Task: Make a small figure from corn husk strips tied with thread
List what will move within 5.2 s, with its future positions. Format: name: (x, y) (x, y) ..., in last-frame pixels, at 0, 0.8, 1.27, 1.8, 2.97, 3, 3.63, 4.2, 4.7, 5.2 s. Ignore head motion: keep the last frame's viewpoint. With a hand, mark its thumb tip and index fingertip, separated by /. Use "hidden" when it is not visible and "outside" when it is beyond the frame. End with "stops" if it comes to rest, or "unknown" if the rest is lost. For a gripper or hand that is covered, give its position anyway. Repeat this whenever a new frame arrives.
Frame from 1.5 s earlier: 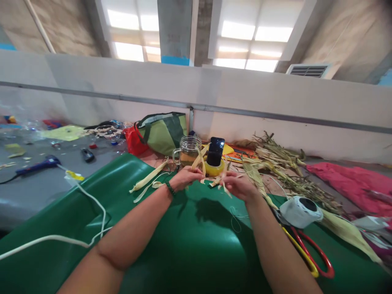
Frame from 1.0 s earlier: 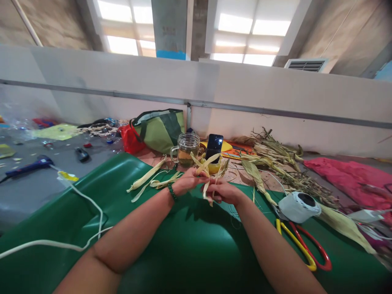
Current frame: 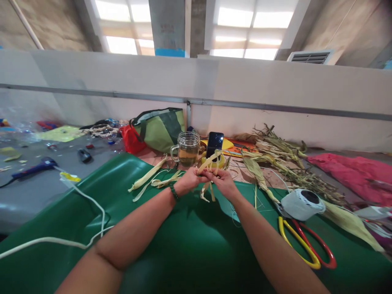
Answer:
bunch of pale corn husk strips: (209, 168) (216, 167) (217, 166) (218, 166) (212, 169) (212, 169) (212, 167) (181, 146) (209, 168) (211, 169)
left hand: (215, 180)/(209, 180) (216, 177)/(209, 178) (216, 173)/(213, 179) (215, 173)/(211, 177) (212, 173)/(205, 173) (211, 173)/(204, 173) (210, 175)/(204, 179) (190, 150)/(183, 152) (213, 176)/(207, 168) (212, 174)/(207, 175)
right hand: (205, 172)/(205, 176) (212, 170)/(215, 171) (213, 169)/(220, 175) (213, 170)/(217, 173) (210, 174)/(213, 177) (210, 174)/(213, 177) (212, 174)/(213, 178) (242, 159)/(244, 162) (210, 172)/(213, 173) (209, 174)/(210, 175)

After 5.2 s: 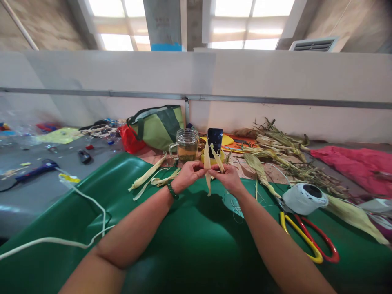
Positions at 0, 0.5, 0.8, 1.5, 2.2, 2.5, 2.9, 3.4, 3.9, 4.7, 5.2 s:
bunch of pale corn husk strips: (210, 166) (216, 163) (216, 161) (216, 162) (214, 167) (213, 171) (216, 172) (213, 164) (213, 162) (211, 163) (210, 164)
left hand: (211, 171)/(206, 172) (215, 173)/(210, 177) (214, 174)/(207, 174) (213, 172)/(206, 173) (213, 170)/(208, 174) (214, 174)/(207, 176) (215, 184)/(212, 183) (213, 173)/(205, 179) (213, 171)/(206, 172) (212, 173)/(206, 174) (211, 174)/(205, 174)
right hand: (208, 171)/(210, 172) (213, 164)/(212, 166) (209, 168)/(215, 173) (210, 167)/(215, 171) (211, 167)/(215, 173) (214, 165)/(216, 167) (225, 157)/(228, 159) (210, 167)/(213, 172) (209, 170)/(214, 175) stops

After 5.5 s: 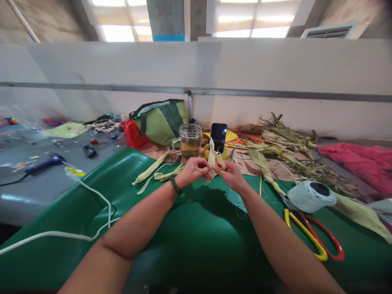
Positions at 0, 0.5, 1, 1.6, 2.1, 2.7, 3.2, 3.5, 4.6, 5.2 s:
bunch of pale corn husk strips: (213, 160) (212, 160) (213, 160) (213, 161) (213, 163) (200, 157) (217, 162) (201, 161) (203, 164) (205, 165)
left hand: (215, 169)/(208, 170) (214, 170)/(208, 171) (214, 170)/(209, 170) (211, 171)/(207, 173) (207, 171)/(206, 172) (201, 167)/(202, 169) (215, 166)/(217, 171) (201, 150)/(201, 160) (215, 159)/(210, 170) (220, 170)/(212, 171)
right hand: (213, 167)/(218, 172) (212, 168)/(217, 173) (212, 167)/(215, 170) (211, 167)/(218, 174) (208, 172)/(214, 178) (243, 157)/(244, 155) (209, 172)/(213, 178) (204, 175)/(203, 182) (214, 164)/(213, 165) (220, 160)/(220, 155)

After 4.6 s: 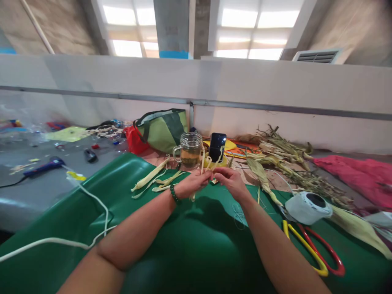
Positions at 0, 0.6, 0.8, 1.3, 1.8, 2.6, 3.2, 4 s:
bunch of pale corn husk strips: (203, 171) (205, 173) (208, 173) (201, 171) (203, 172) (198, 169) (188, 159) (206, 172)
left hand: (215, 168)/(210, 178) (219, 178)/(212, 179) (220, 178)/(212, 180) (214, 169)/(210, 175) (216, 181)/(211, 186) (211, 175)/(206, 180) (201, 158)/(198, 164) (213, 184)/(210, 191)
right hand: (214, 172)/(213, 173) (220, 168)/(219, 163) (217, 170)/(218, 167) (230, 164)/(230, 160) (234, 161)/(235, 159) (259, 152)/(256, 156) (262, 150)/(258, 159) (231, 164)/(233, 166)

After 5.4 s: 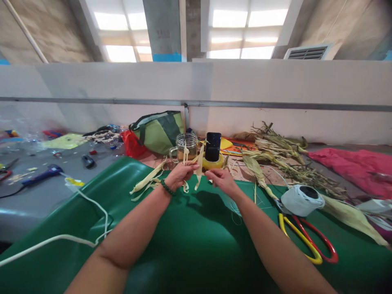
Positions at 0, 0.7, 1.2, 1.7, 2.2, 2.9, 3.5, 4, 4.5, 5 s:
bunch of pale corn husk strips: (193, 166) (196, 167) (200, 176) (194, 172) (188, 168) (188, 169) (181, 165) (175, 162) (177, 165) (179, 166)
left hand: (202, 166)/(192, 168) (206, 166)/(203, 174) (212, 178)/(205, 185) (200, 163)/(199, 168) (189, 156)/(190, 161) (188, 157)/(189, 162) (181, 151)/(183, 161) (174, 148)/(178, 158) (176, 151)/(179, 160) (177, 154)/(180, 161)
right hand: (205, 172)/(207, 179) (200, 179)/(207, 183) (214, 166)/(216, 172) (203, 174)/(205, 178) (196, 184)/(199, 187) (196, 185)/(200, 192) (192, 187)/(192, 190) (189, 195)/(198, 182) (194, 185)/(192, 187) (195, 186)/(191, 182)

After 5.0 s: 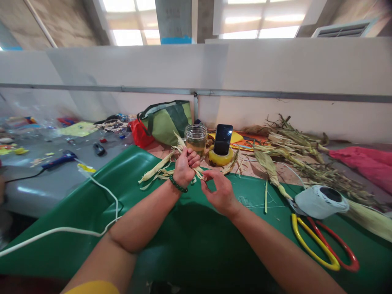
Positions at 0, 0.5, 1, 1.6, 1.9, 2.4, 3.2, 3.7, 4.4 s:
bunch of pale corn husk strips: (188, 158) (188, 158) (188, 157) (191, 159) (193, 160) (196, 161) (190, 161) (190, 161) (197, 162)
left hand: (186, 145)/(188, 152) (186, 146)/(188, 152) (185, 145)/(187, 151) (189, 145)/(191, 152) (193, 144)/(194, 153) (202, 145)/(198, 158) (192, 142)/(194, 153) (192, 142)/(193, 153) (201, 145)/(201, 160)
right hand: (204, 179)/(200, 175) (199, 182)/(198, 183) (205, 178)/(205, 183) (204, 174)/(204, 174) (199, 180)/(206, 179) (196, 187)/(203, 185) (199, 182)/(203, 181) (198, 183)/(200, 187) (195, 183)/(193, 193)

